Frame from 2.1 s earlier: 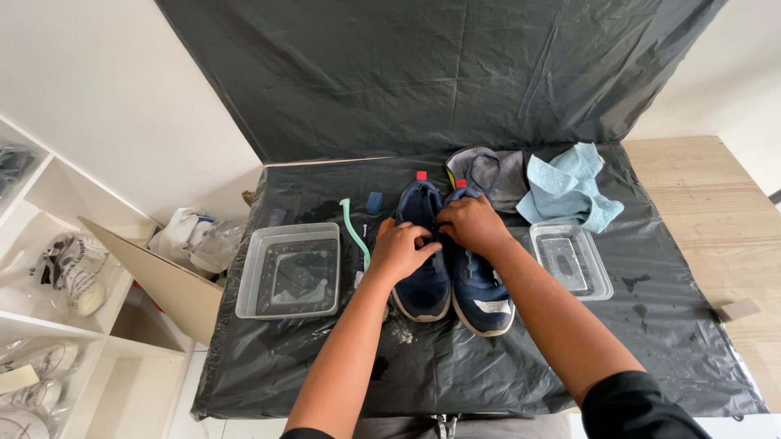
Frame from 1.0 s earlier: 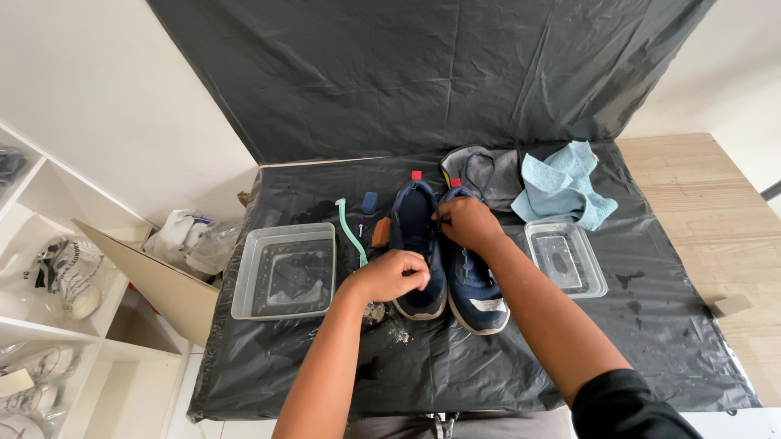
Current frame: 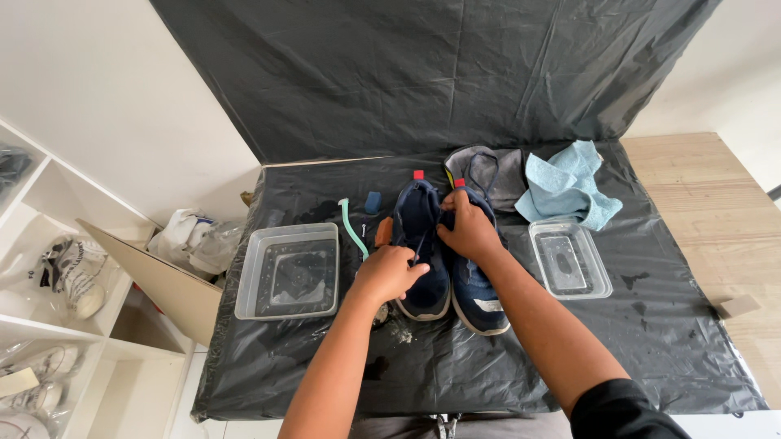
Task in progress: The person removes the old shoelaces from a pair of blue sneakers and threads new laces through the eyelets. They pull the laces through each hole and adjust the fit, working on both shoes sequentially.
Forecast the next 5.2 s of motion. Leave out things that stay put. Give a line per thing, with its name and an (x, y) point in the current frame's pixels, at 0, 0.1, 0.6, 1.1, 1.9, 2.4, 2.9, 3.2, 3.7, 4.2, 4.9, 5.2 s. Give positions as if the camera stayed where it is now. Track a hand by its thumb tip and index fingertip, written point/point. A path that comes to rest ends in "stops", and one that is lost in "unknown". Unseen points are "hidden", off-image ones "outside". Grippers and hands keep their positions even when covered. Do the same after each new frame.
navy blue shoelace: (419, 250) (423, 252) (410, 249) (414, 233) (413, 207) (413, 248) (417, 252) (430, 257) (419, 261) (427, 263) (430, 248) (430, 246)
left hand: (423, 269)/(414, 263) (424, 261)/(424, 266) (421, 271)/(416, 273) (394, 211)/(355, 188) (413, 256)/(402, 215) (418, 257)/(402, 217) (405, 257)/(399, 213) (419, 258)/(400, 213) (411, 259)/(401, 215) (420, 256)/(399, 210) (428, 251)/(425, 247) (427, 254)/(429, 256)
right hand: (441, 228)/(447, 204) (441, 228)/(447, 206) (450, 214)/(448, 208) (416, 248)/(420, 240) (409, 263)/(424, 249) (422, 246)/(425, 246) (417, 279)/(415, 279) (440, 255)/(451, 249) (416, 256)/(423, 260) (449, 319)/(443, 312) (446, 231)/(435, 224) (446, 225)/(444, 225)

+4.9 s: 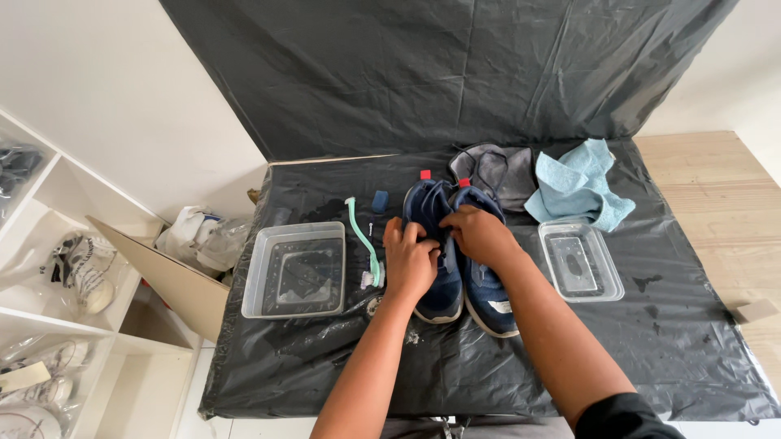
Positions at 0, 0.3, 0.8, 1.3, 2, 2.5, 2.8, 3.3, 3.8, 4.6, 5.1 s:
navy blue shoelace: (439, 248) (440, 246) (438, 254) (429, 263) (427, 268) (419, 269) (416, 282) (429, 253) (426, 213) (444, 255) (447, 254)
left hand: (438, 251)/(435, 247) (436, 254)/(438, 256) (432, 264)/(430, 274) (426, 279)/(408, 295) (414, 287)/(421, 289) (401, 303)/(404, 297) (405, 374)/(404, 388) (383, 202)/(342, 171) (456, 296)/(412, 224) (454, 292)/(409, 218) (455, 290)/(411, 216)
right hand: (456, 231)/(445, 223) (456, 224)/(454, 224) (454, 223)/(451, 224) (452, 225)/(451, 223) (454, 225)/(452, 223) (450, 223)/(448, 221) (456, 224)/(449, 231) (450, 229)/(450, 215) (427, 261)/(435, 260) (454, 257)/(455, 266) (467, 256)/(461, 265)

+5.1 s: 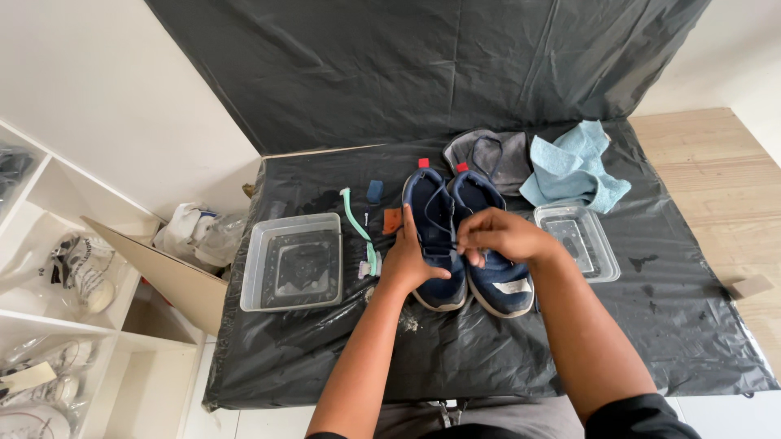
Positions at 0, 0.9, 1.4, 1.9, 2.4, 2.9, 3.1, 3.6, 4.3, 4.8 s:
navy blue shoelace: (441, 241) (452, 231) (436, 245) (449, 260) (439, 263) (440, 251) (439, 248) (433, 250) (423, 263) (438, 281)
left hand: (451, 277)/(404, 204) (448, 276)/(405, 204) (447, 276)/(405, 207) (449, 278)/(406, 205) (448, 278)/(406, 206) (443, 257)/(436, 252) (440, 255)/(438, 250) (432, 263)/(436, 262) (417, 286)/(416, 282) (436, 329)/(432, 341)
right hand: (461, 242)/(455, 252) (485, 224)/(480, 244) (426, 249)/(432, 249) (470, 290)/(474, 285) (450, 237)/(443, 236) (454, 229)/(443, 224) (454, 224)/(449, 223) (454, 229)/(449, 221) (447, 223)/(448, 220) (451, 218)/(451, 217)

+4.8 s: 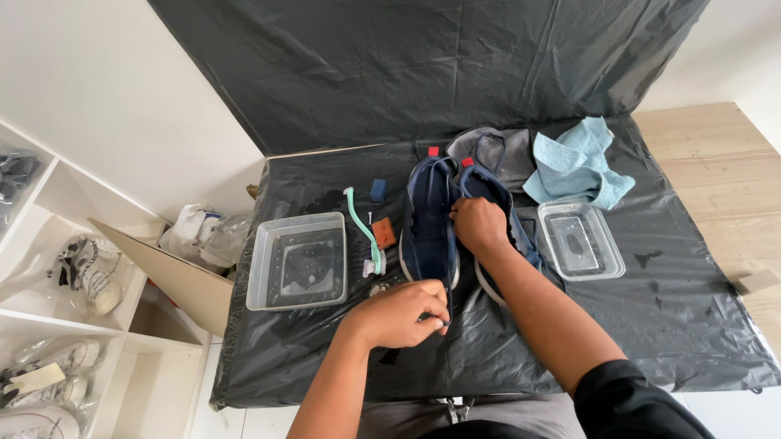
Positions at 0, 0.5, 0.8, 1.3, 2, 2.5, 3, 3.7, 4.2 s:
navy blue shoelace: (444, 274) (402, 282) (428, 210) (432, 202) (439, 225) (459, 232) (454, 215) stops
left hand: (443, 322)/(439, 335) (441, 357)/(443, 368) (421, 244)/(429, 236) (425, 238)/(388, 199) (457, 268)/(411, 241) (466, 257)/(409, 238) (467, 258)/(406, 239) (466, 275)/(412, 236) (471, 284)/(413, 238)
right hand: (455, 214)/(455, 213) (452, 214)/(454, 211) (451, 214)/(456, 211) (441, 241)/(442, 235) (445, 258)/(461, 262) (487, 216)/(514, 224) (495, 190)/(507, 168) (440, 250)/(447, 253) (441, 253)/(446, 254)

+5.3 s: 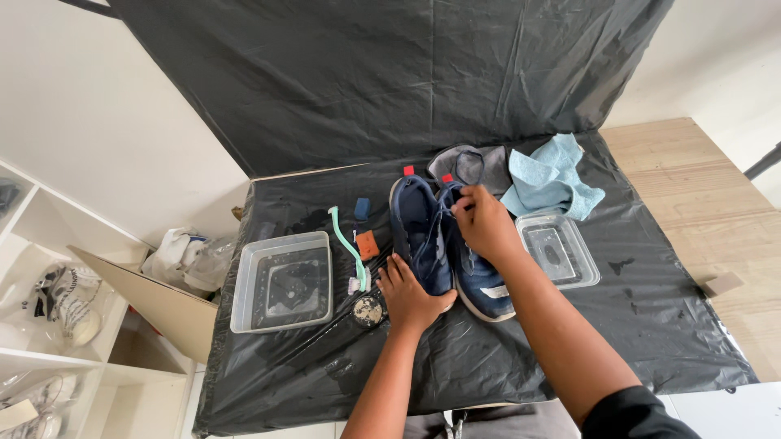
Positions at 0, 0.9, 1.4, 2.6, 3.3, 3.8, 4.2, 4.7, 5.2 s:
navy blue shoelace: (437, 232) (447, 244) (463, 244) (464, 259) (423, 257) (444, 249) (433, 271) (436, 286) (452, 274)
left hand: (457, 291)/(396, 254) (451, 289)/(397, 251) (442, 253)/(441, 259) (475, 273)/(471, 281) (390, 210)/(400, 211) (425, 235)/(435, 222) (425, 224)/(436, 224) (383, 181)/(395, 186) (461, 261)/(461, 280)
right hand: (454, 209)/(462, 192) (519, 271)/(515, 274) (494, 250)/(491, 247) (471, 291)/(471, 297) (515, 248)/(519, 244) (511, 215)/(506, 213) (450, 309)/(447, 311) (503, 356)/(497, 358) (464, 217)/(456, 225)

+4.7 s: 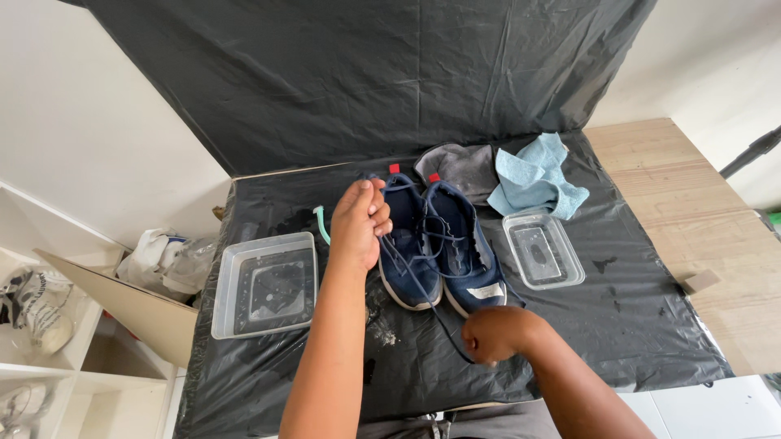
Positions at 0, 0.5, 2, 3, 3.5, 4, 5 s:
navy blue shoelace: (423, 288) (439, 275) (437, 265) (460, 251) (455, 140) (457, 159) (432, 234)
left hand: (369, 182)/(381, 187) (448, 262)/(449, 281) (378, 200)/(394, 216) (441, 204)/(450, 192) (419, 194)/(411, 216) (448, 186)/(439, 206) (429, 263)/(423, 230)
right hand: (490, 357)/(485, 359) (451, 217)/(443, 226) (470, 278)/(471, 297) (446, 200)/(447, 212) (488, 122)/(479, 156) (494, 133)/(481, 152) (445, 194)/(447, 210)

